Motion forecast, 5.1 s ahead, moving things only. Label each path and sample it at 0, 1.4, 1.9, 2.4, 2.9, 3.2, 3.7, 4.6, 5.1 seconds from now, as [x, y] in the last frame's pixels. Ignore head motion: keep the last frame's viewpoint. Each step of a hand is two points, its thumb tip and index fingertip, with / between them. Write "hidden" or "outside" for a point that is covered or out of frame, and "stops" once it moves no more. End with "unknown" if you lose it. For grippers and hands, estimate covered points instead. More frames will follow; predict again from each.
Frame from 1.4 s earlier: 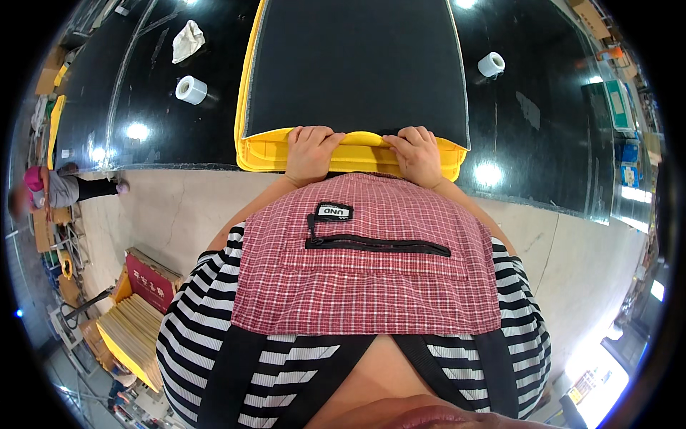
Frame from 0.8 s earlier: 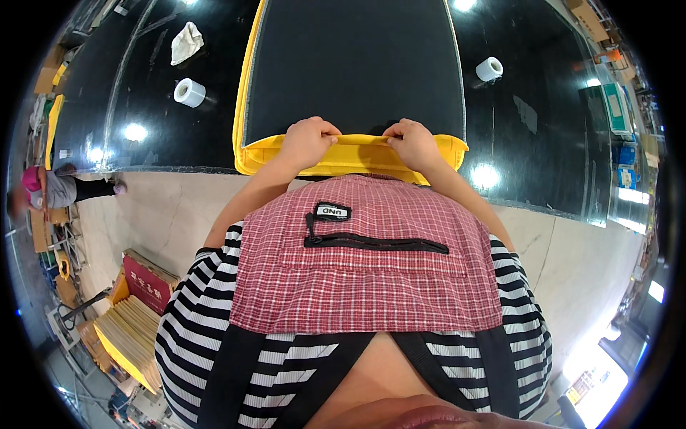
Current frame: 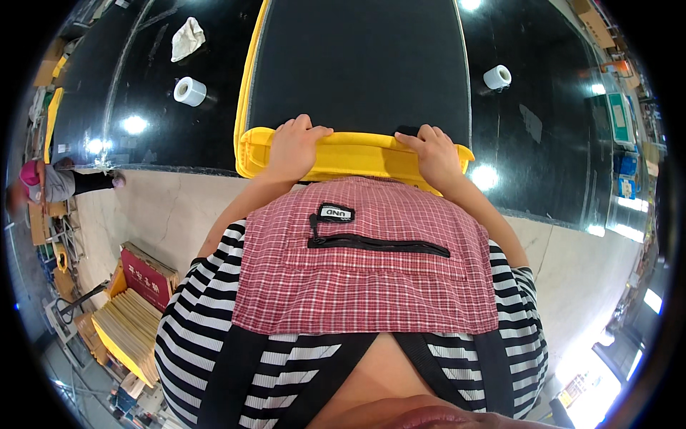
yellow cartoon mat with black backing: [359, 66] [361, 66] [361, 63] [352, 54] [360, 16] [361, 11] [355, 8] [341, 60] [356, 34]
left hand: [317, 138]/[326, 131] [286, 137]/[296, 130] [288, 135]/[287, 130] [297, 136]/[299, 115] [335, 61]/[322, 33] [343, 52]/[334, 28] [345, 72]/[334, 58] [332, 138]/[332, 110] [369, 52]/[364, 30]
right hand: [418, 150]/[403, 134] [430, 156]/[428, 141] [431, 146]/[427, 134] [429, 147]/[429, 127] [418, 64]/[426, 42] [426, 68]/[428, 64] [425, 77]/[427, 67] [415, 134]/[415, 122] [396, 100]/[401, 74]

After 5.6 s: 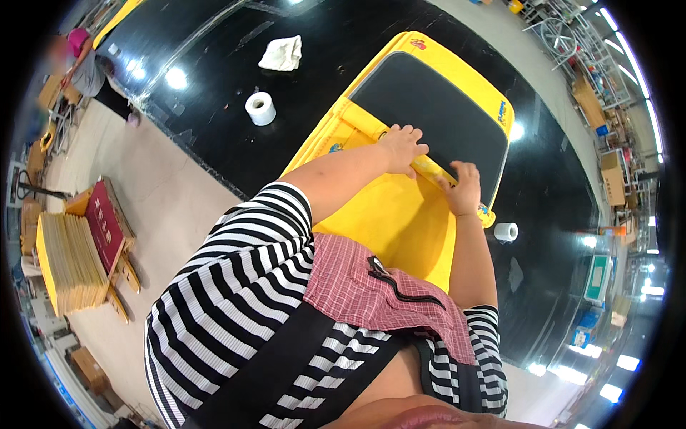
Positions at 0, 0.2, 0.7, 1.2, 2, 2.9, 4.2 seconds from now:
yellow cartoon mat with black backing: [427, 134] [432, 134] [396, 188] [407, 158] [424, 156] [379, 231] [386, 215]
left hand: [414, 177]/[422, 152] [415, 173]/[421, 149] [374, 245]/[391, 223] [426, 193]/[436, 166] [387, 154]/[392, 128] [315, 195]/[303, 171] [392, 241]/[410, 216]
right hand: [441, 180]/[454, 161] [439, 186]/[449, 171] [398, 259]/[411, 236] [428, 198]/[438, 180] [445, 195]/[464, 181] [438, 280]/[460, 265] [510, 237]/[509, 232]

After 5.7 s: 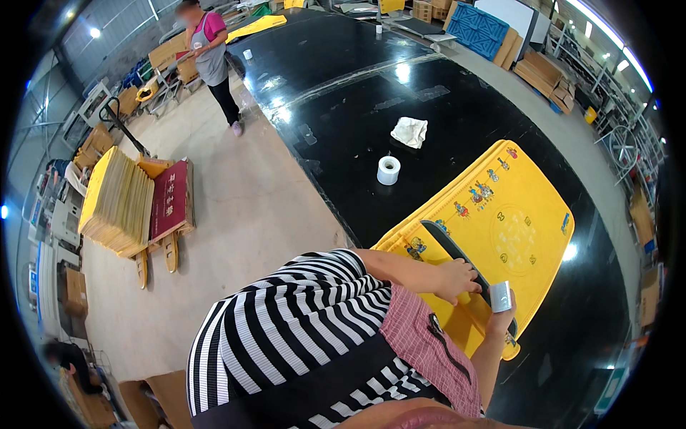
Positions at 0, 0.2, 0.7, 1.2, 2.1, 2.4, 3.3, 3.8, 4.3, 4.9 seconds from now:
yellow cartoon mat with black backing: [461, 292] [465, 289] [466, 291] [474, 294] [458, 296] [458, 296] [484, 270] [498, 254] [487, 277] [508, 240]
small roll of stretch film: [501, 297] [500, 295] [500, 293] [485, 288] [456, 324] [446, 323] [471, 296] [512, 243] [465, 310] [516, 239]
left hand: [455, 306]/[479, 290] [454, 305]/[478, 289] [457, 306]/[475, 287] [470, 295]/[487, 267] [479, 294]/[474, 288] [460, 288]/[451, 275] [457, 270]/[483, 255] [477, 253]/[496, 240] [466, 269]/[478, 256] [488, 241]/[505, 228]
right hand: [504, 291]/[499, 291] [502, 290]/[497, 292] [501, 286]/[502, 283] [488, 284]/[486, 284] [478, 304]/[493, 289] [454, 316]/[483, 288] [471, 291]/[485, 274] [507, 245]/[509, 240] [464, 304]/[477, 285] [514, 238]/[516, 231]

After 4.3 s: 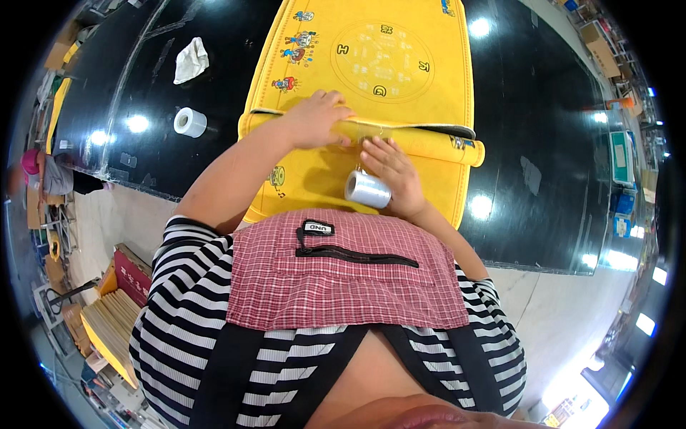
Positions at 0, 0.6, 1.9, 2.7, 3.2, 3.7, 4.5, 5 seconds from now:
yellow cartoon mat with black backing: [364, 137] [367, 68] [373, 75] [364, 88] [219, 102] [200, 98] stops
small roll of stretch film: [368, 190] [383, 54] [386, 46] [480, 171] [504, 188] [516, 197] stops
left hand: [343, 137]/[347, 110] [351, 83]/[360, 56] [358, 105]/[360, 69] [374, 109]/[359, 84] [237, 124]/[217, 101] [214, 114]/[195, 90] [275, 167]/[260, 144] [268, 165]/[256, 145]
right hand: [366, 178]/[363, 151] [379, 59]/[376, 50] [389, 51]/[382, 42] [484, 165]/[479, 155] [509, 188]/[506, 181] [521, 198]/[516, 192] [518, 197]/[522, 199] [512, 197]/[525, 202]

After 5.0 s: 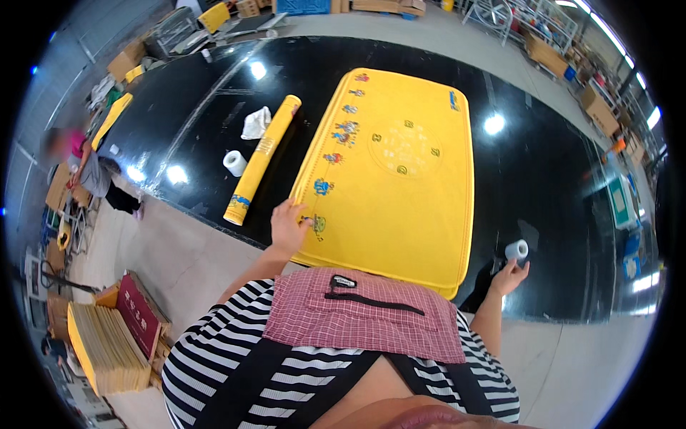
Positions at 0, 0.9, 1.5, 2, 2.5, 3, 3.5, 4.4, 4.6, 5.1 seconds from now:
yellow cartoon mat with black backing: [388, 172] [390, 176] [368, 188] [387, 158] [403, 73] [402, 178] [408, 62] [397, 163] [392, 170] [393, 154]
left hand: [308, 221]/[301, 203] [313, 207]/[308, 203] [371, 232]/[357, 201] [389, 255]/[392, 242] [259, 52]/[257, 43] [292, 238]/[294, 231] outside [297, 232]/[302, 232] [297, 235]/[298, 233] [355, 186]/[358, 173]
right hand: [514, 259]/[527, 262] [494, 254]/[504, 249] [361, 206]/[364, 196] [317, 113]/[324, 114] [530, 116]/[533, 97] [457, 274]/[458, 260] [516, 49]/[512, 45] [444, 260]/[445, 253] [444, 271]/[438, 270] [418, 214]/[426, 192]

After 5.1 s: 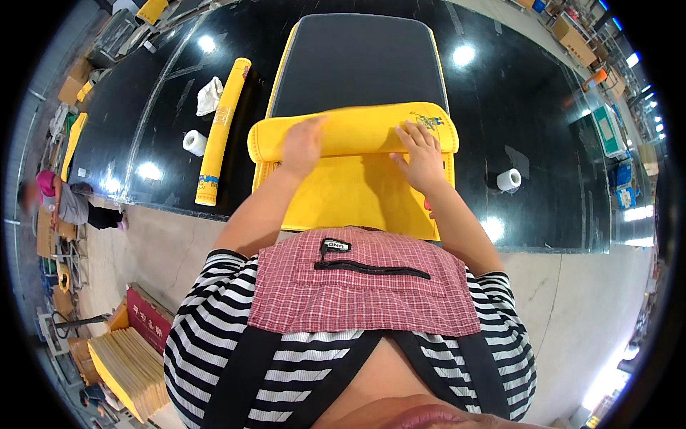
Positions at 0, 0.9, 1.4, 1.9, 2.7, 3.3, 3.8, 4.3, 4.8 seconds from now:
yellow cartoon mat with black backing: [357, 94] [355, 114] [356, 128] stops
left hand: [322, 136]/[323, 122] [330, 190]/[332, 170] [329, 204]/[334, 193] [329, 208]/[333, 198] [326, 198]/[325, 193] [309, 190]/[309, 187] [308, 190]/[291, 189] [292, 190]/[294, 185] [294, 197]/[296, 185]
right hand: [396, 153]/[401, 128] [380, 191]/[376, 171] [381, 206]/[374, 194] [379, 207]/[372, 201] [382, 200]/[380, 196] [398, 213]/[387, 195] [404, 200]/[411, 200] [419, 206]/[413, 194] [420, 208]/[421, 200]

